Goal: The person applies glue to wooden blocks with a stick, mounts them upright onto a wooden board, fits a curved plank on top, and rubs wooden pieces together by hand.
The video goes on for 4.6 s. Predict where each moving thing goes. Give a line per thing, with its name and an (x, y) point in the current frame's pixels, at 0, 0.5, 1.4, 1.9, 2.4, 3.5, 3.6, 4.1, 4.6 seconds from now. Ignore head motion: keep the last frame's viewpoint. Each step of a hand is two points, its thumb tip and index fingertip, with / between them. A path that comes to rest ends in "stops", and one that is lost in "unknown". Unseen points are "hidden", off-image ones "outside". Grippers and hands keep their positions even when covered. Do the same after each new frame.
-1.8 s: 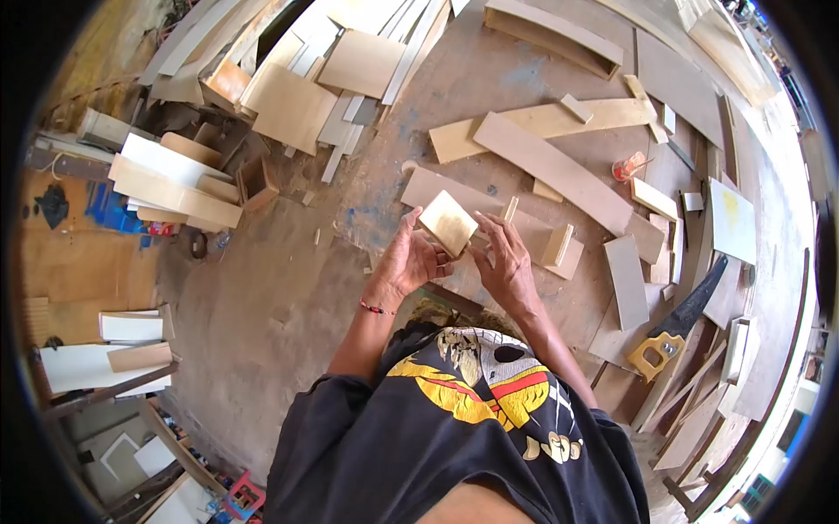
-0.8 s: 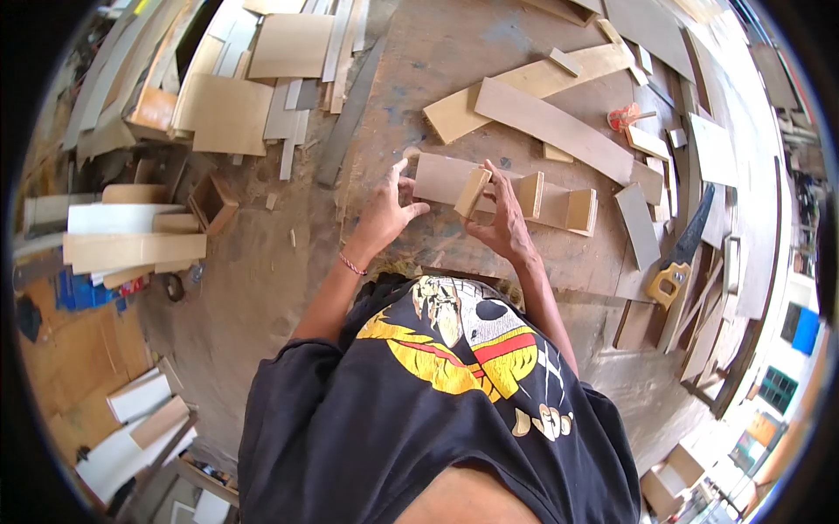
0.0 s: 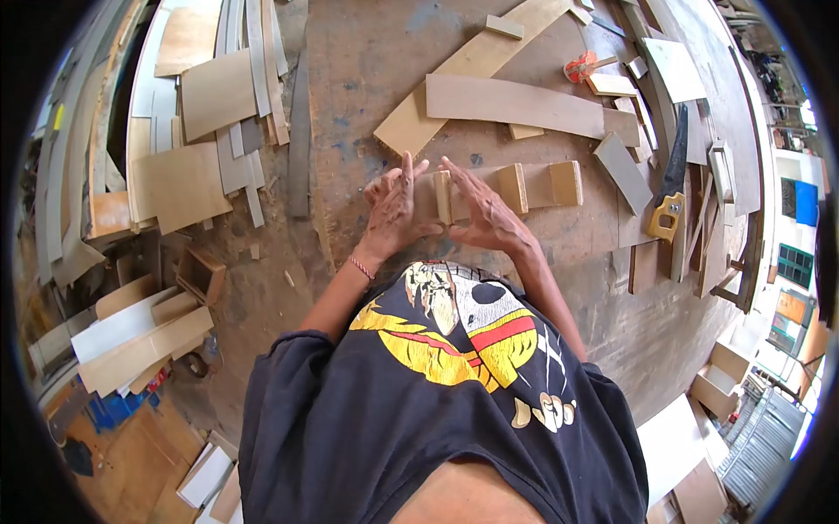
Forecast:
small square wooden block: (443, 198) (435, 197) (454, 196) (462, 197) (463, 199) stops
left hand: (439, 232)/(403, 152) (442, 226)/(405, 153) (465, 224)/(432, 154) (470, 228)/(440, 155) (460, 227)/(435, 155) (470, 229)/(440, 156) (470, 229)/(440, 156) (465, 228)/(426, 162) (433, 217)/(425, 174)
right hand: (450, 230)/(447, 159) (452, 229)/(450, 158) (479, 222)/(486, 187) (481, 222)/(489, 174) (469, 238)/(472, 163) (474, 232)/(479, 166) (474, 232)/(479, 166) (478, 236)/(482, 160) (473, 231)/(473, 161)

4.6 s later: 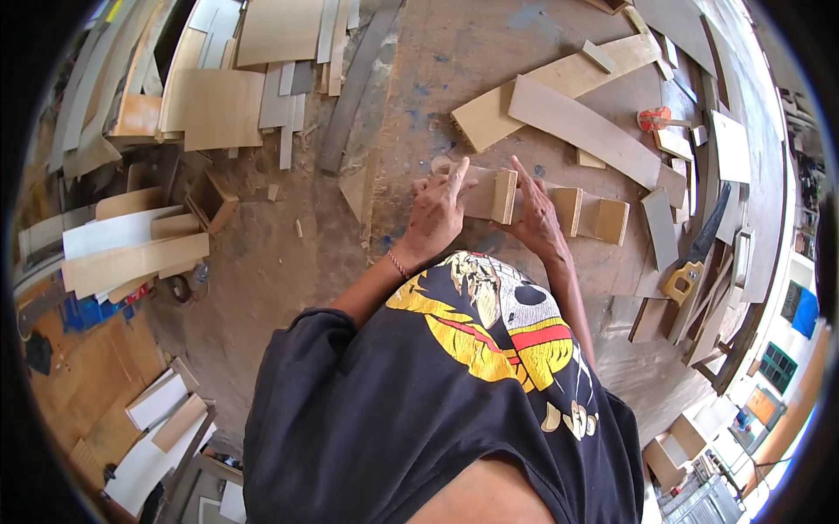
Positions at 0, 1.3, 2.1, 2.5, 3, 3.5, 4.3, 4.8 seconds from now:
small square wooden block: (498, 195) (506, 197) (525, 208) (517, 204) (517, 208) (517, 208) (517, 208) hidden
long pinkish plywood plank: (589, 128) (589, 128) (589, 128) (589, 128) (589, 128) (589, 128) (599, 132) (567, 206)
left hand: (458, 200)/(463, 154) (472, 197)/(479, 172) (465, 175)/(459, 171) (444, 172)/(442, 169) (487, 173)/(453, 163) (568, 155)/(569, 117) (561, 146)/(596, 82) (522, 234)/(556, 158)
right hand: (493, 228)/(515, 157) (497, 225)/(527, 161) (634, 228)/(635, 222) (631, 221)/(629, 215) (633, 213)/(635, 206) (642, 198)/(645, 188) (648, 187)/(671, 136) (630, 241)/(645, 182)

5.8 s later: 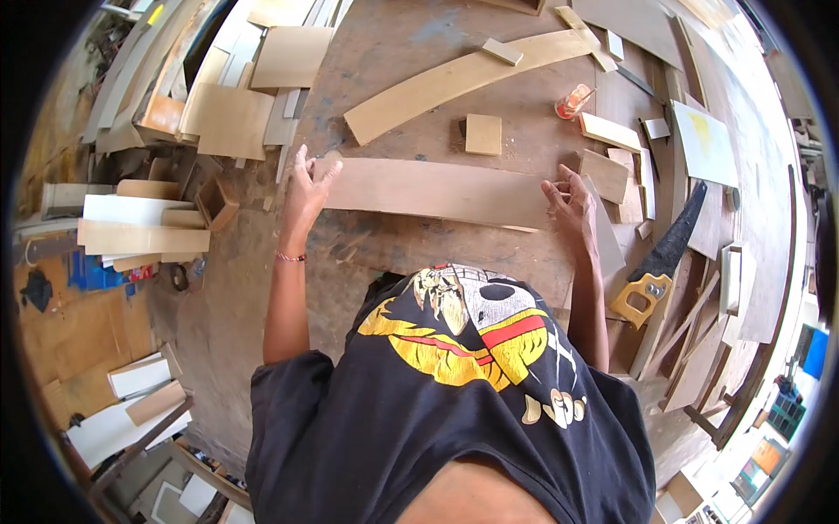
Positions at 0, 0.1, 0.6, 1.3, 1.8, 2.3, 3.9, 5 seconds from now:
long pinkish plywood plank: (437, 189) (432, 189) (437, 193) (447, 192) (440, 193) (439, 192) (493, 118) (491, 108)
thin wooden glue stick: (585, 96) (585, 96) (585, 96) (585, 96) (585, 96) (585, 96) hidden (595, 112)
left hand: (341, 164)/(304, 145) (333, 164)/(306, 156) (329, 171)/(320, 159) (315, 157)/(332, 168) (321, 151)/(343, 165) (323, 148)/(343, 164) (378, 107)/(376, 94) (567, 133)/(583, 97)
right hand: (541, 185)/(558, 167) (540, 187)/(555, 170) (546, 191)/(553, 179) (569, 182)/(551, 211) (555, 181)/(539, 195) (562, 181)/(543, 196) (572, 145)/(579, 120) (593, 114)/(594, 110)

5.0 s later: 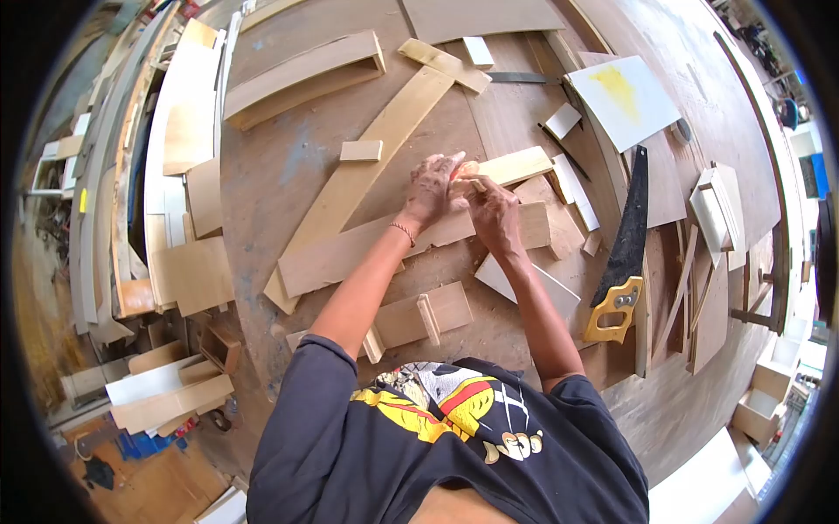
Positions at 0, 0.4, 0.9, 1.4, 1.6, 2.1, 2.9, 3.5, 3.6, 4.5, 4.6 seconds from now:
orange plastic glue cup: (460, 177) (428, 197) (413, 229) (403, 241) (407, 244) (418, 230) (411, 183) (415, 221) (422, 222) (425, 222) (428, 217)
thin wooden glue stick: (471, 178) (468, 194) (428, 254) (418, 274) (427, 269) (440, 249) (457, 199) (430, 243) (432, 248) (440, 246) (442, 241)
left hand: (462, 200)/(459, 154) (447, 205)/(435, 171) (436, 231)/(410, 202) (424, 238)/(398, 215) (423, 234)/(397, 214) (424, 223)/(405, 199) (433, 189)/(420, 160) (410, 212)/(407, 191) stops
right hand: (469, 185)/(468, 178) (459, 200)/(460, 184) (425, 259)/(416, 244) (421, 275)/(403, 261) (425, 270)/(417, 254) (448, 238)/(434, 231) (487, 209)/(481, 199) (434, 229)/(433, 224) (434, 233)/(428, 227) (446, 235)/(440, 228) (451, 233)/(441, 231)

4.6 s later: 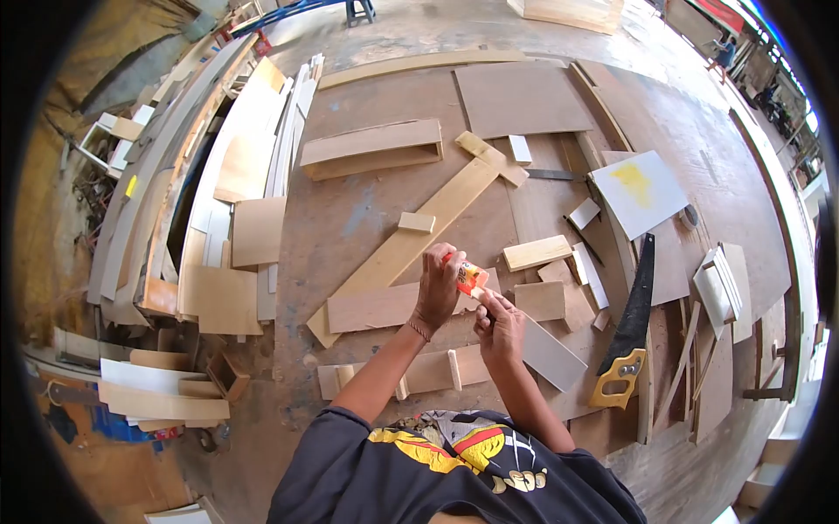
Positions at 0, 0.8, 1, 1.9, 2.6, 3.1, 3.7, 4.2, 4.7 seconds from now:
orange plastic glue cup: (471, 278) (460, 251) (460, 253) (455, 258) stops
thin wooden glue stick: (481, 295) (487, 272) (487, 277) (472, 357) (469, 357) (468, 370) (467, 359) stops
left hand: (462, 273)/(462, 251) (467, 261)/(461, 242) (469, 272)/(456, 249) (462, 392)/(422, 349) stops
right hand: (488, 291)/(480, 289) (507, 287)/(502, 283) (507, 291)/(501, 291) (496, 364)/(490, 357) (491, 365)/(486, 357) (491, 374)/(485, 370) (489, 366)/(483, 360) (489, 363)/(483, 355) (491, 370)/(486, 363)

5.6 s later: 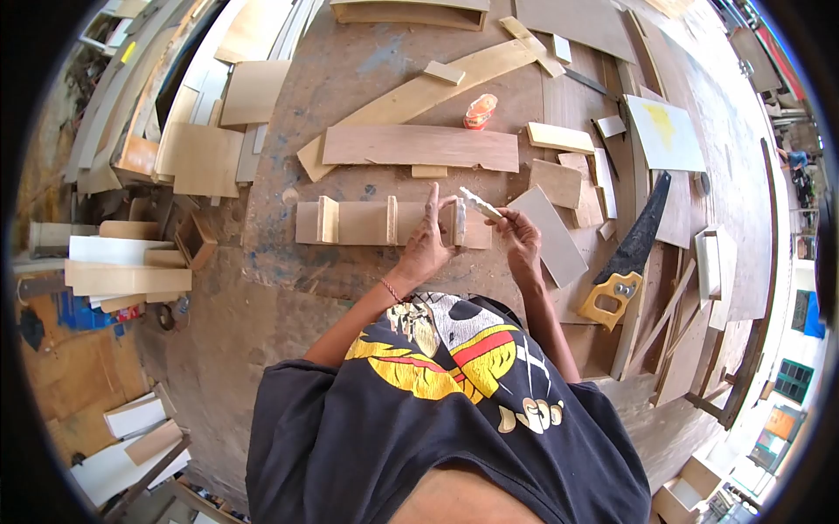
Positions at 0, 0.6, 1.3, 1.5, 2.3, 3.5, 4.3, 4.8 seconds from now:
thin wooden glue stick: (482, 204) (468, 198) (470, 226) (464, 200) (456, 243) (475, 229) (461, 213) (477, 209)
right hand: (500, 218)/(493, 211) (478, 209)/(477, 202) (485, 239)/(487, 233) (487, 215)/(485, 208) (486, 251)/(481, 244) (495, 243)/(494, 235) (486, 233)/(485, 225) (488, 229)/(489, 224)

